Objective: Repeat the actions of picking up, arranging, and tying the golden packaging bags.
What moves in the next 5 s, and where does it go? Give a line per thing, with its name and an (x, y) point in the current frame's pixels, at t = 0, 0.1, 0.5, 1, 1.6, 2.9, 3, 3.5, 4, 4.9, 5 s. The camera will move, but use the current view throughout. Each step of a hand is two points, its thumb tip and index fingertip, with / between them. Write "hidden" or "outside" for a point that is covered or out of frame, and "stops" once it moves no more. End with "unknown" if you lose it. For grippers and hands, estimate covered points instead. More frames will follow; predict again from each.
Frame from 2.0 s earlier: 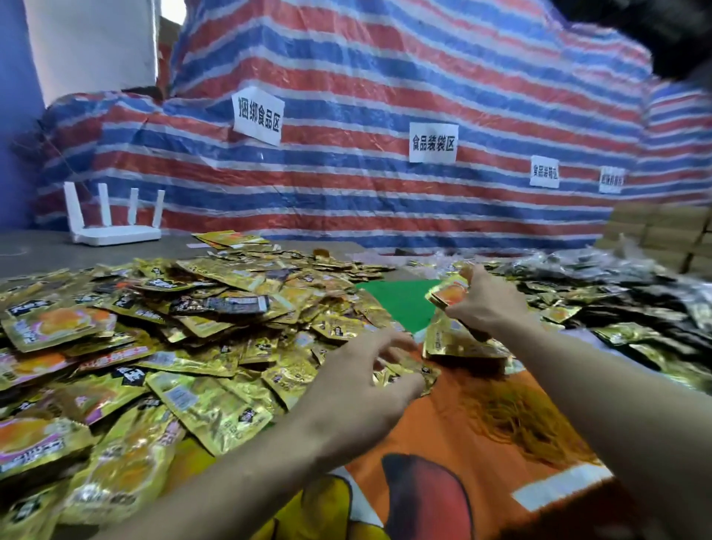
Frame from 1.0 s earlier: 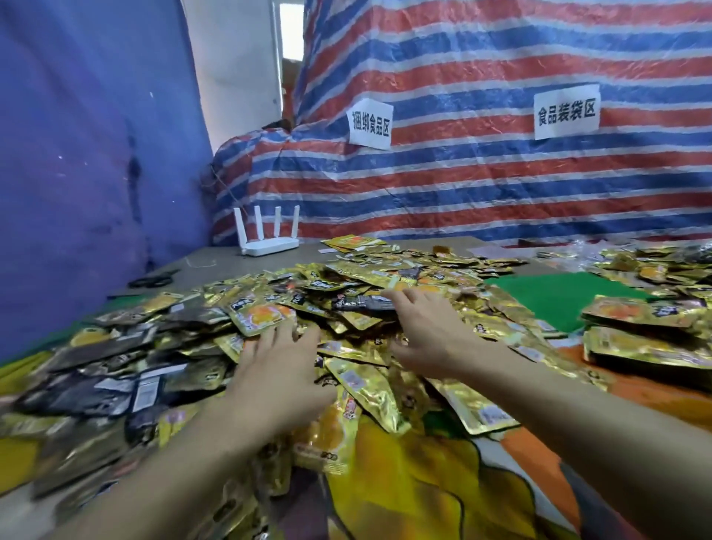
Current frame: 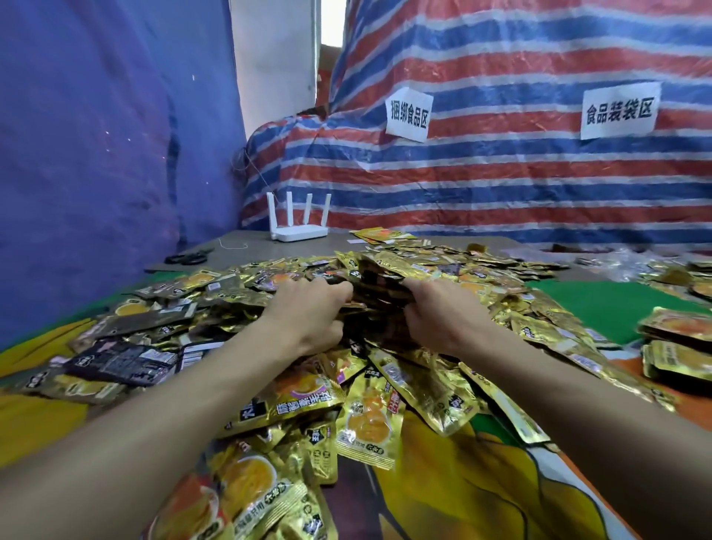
bundle of gold and black snack packets: (376, 292) (380, 289) (389, 264) (394, 285) (408, 298) (402, 313) (402, 311) (410, 323) (419, 315) hidden hidden
left hand: (340, 310)/(345, 293) (350, 291)/(351, 284) (367, 243)/(349, 243) (385, 243)/(381, 261) (394, 296)/(406, 283) (458, 339)/(421, 308) (456, 337)/(424, 305) (457, 355)/(437, 263) (434, 332)/(446, 273) unknown
right hand: (408, 299)/(404, 298) (420, 295)/(414, 300) (439, 284)/(430, 276) (400, 324)/(402, 283) (418, 345)/(417, 325) (384, 393)/(387, 293) (386, 389)/(393, 286) (388, 395)/(417, 275) (409, 381)/(412, 282) outside outside

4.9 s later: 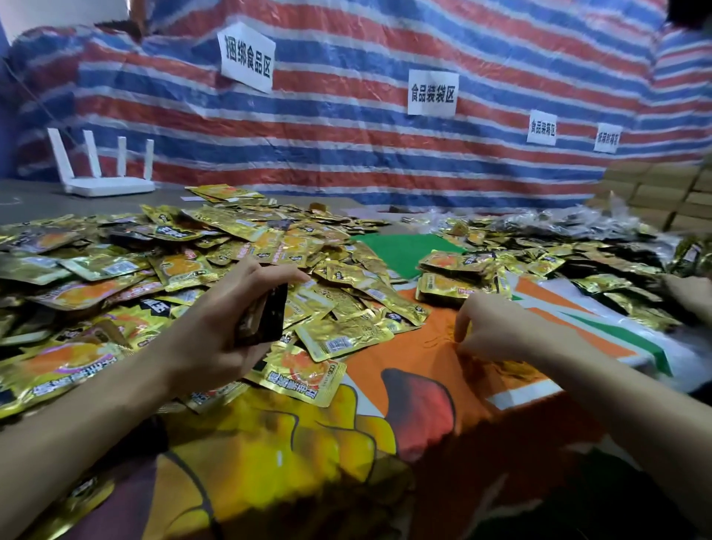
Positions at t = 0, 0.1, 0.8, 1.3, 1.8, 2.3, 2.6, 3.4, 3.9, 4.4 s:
bundle of gold and black snack packets: hidden hidden (189, 292) (154, 274) (176, 293) (177, 302) (103, 247) (154, 265) (155, 271) (173, 281)
yellow rubber band: hidden hidden (302, 269) (207, 265) (233, 255) (219, 248) (180, 272) (178, 267) (187, 271) (194, 283)
right hand: (466, 344)/(464, 344) (469, 339)/(465, 341) (301, 267)/(300, 278) (198, 271)/(196, 273) (255, 252)/(249, 247) (229, 244)/(225, 213) (167, 302)/(171, 260) (153, 299)/(183, 244) (205, 264)/(208, 275) (194, 274)/(182, 275)

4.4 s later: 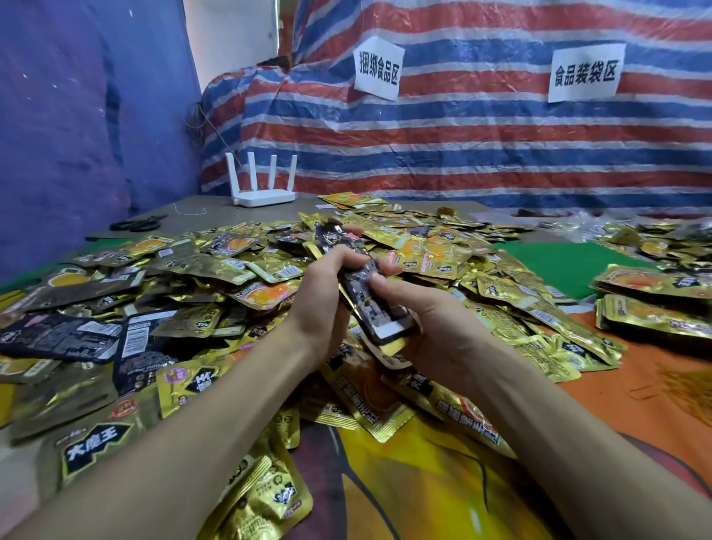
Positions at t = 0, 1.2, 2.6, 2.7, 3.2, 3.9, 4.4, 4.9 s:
bundle of gold and black snack packets: (367, 295) (415, 275) (655, 338) (651, 336) (634, 326) stops
bundle of gold snack packets: hidden hidden hidden hidden hidden (426, 343) (445, 296) (426, 317)
left hand: (367, 258)/(391, 251) (463, 274)/(402, 205) (547, 330)/(551, 286) (524, 330)/(528, 278) (415, 397)/(366, 334) (354, 406)/(405, 345) (373, 345)/(400, 308) (386, 318)/(399, 308)
right hand: (370, 285)/(356, 285) (409, 327)/(409, 266) (575, 305)/(586, 283) (519, 302)/(518, 263) (447, 417)/(448, 325) (467, 346)/(469, 327) (465, 305)/(467, 304) (453, 326)/(428, 291)

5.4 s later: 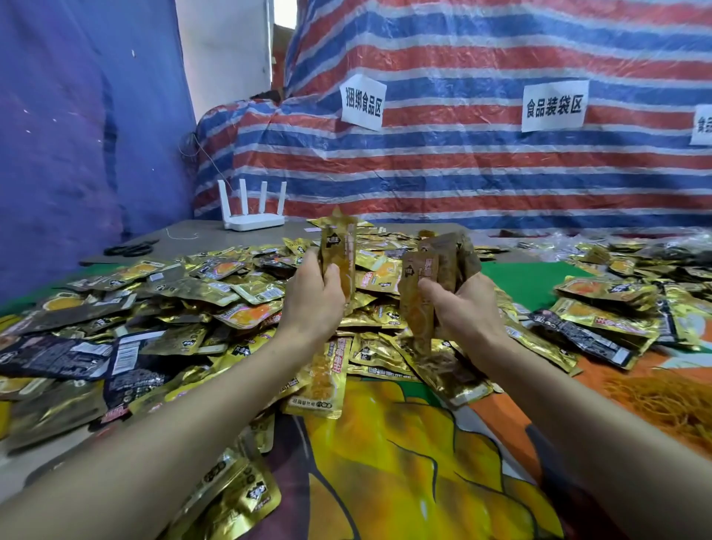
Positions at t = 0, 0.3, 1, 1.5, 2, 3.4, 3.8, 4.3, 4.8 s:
bundle of gold snack packets: (412, 287) (372, 285) (382, 301) (395, 305) (384, 307) (365, 337) (356, 345) (363, 348) (364, 349)
yellow rubber band: hidden hidden hidden hidden hidden hidden hidden (585, 402) (413, 310)
left hand: (333, 257)/(341, 266) (318, 256)/(331, 254) (380, 306)/(375, 251) (383, 364)/(413, 294) (394, 380)/(389, 323) (388, 342)/(391, 289) (379, 344)/(380, 301) (395, 340)/(391, 302) (391, 347)/(401, 288)
right hand: (421, 279)/(425, 297) (378, 267)/(377, 281) (343, 260)/(358, 266) (348, 304)/(375, 260) (349, 307)/(347, 280) (387, 266)/(362, 277) (586, 355)/(554, 363) (590, 386)/(579, 387) (414, 306)/(413, 303)

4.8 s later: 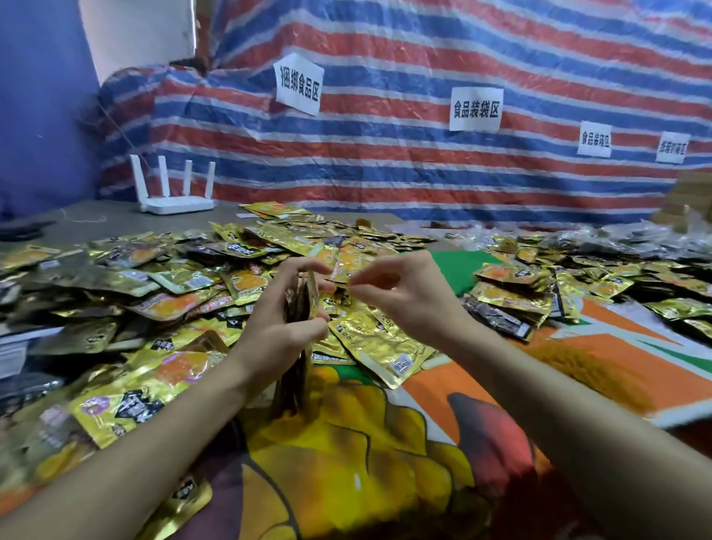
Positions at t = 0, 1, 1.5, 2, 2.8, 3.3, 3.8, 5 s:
bundle of gold snack packets: (298, 334) (288, 330) (292, 334) (270, 305) (256, 289) (280, 300) (279, 304) (271, 303)
yellow rubber band: (347, 294) (311, 292) (361, 255) (301, 297) (279, 308) (289, 295) (274, 317) hidden
left hand: (325, 331)/(335, 272) (313, 317)/(323, 268) (312, 321)/(328, 282) (285, 287)/(282, 251) (260, 262)/(239, 239) (290, 280)/(279, 268) (286, 281)/(284, 276) (264, 252)/(275, 267)
right hand: (348, 290)/(347, 287) (315, 298)/(317, 301) (360, 261)/(349, 226) (283, 328)/(284, 270) (253, 349)/(271, 292) (268, 331)/(285, 280) (260, 339)/(285, 297) (270, 315)/(276, 287)

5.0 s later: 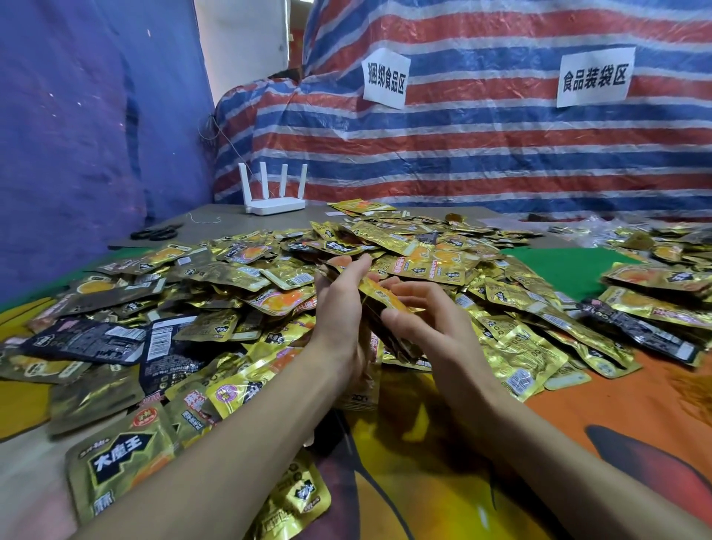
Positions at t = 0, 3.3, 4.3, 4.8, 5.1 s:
bundle of gold snack packets: (380, 306) (627, 313) stops
handful of gold snack packets: hidden (273, 370) (318, 316) (343, 339) (372, 354)
gold and orange snack packet: hidden (178, 495) (178, 495) (204, 469) (239, 431)
left hand: (371, 252)/(378, 267) (256, 482)/(253, 351) (269, 331)/(258, 334) (251, 473)/(157, 452) (265, 444)/(242, 412)
right hand: (386, 321)/(385, 289) (294, 419)/(309, 365) (317, 342)/(325, 340) (333, 372)/(384, 355) (363, 421)/(388, 334)

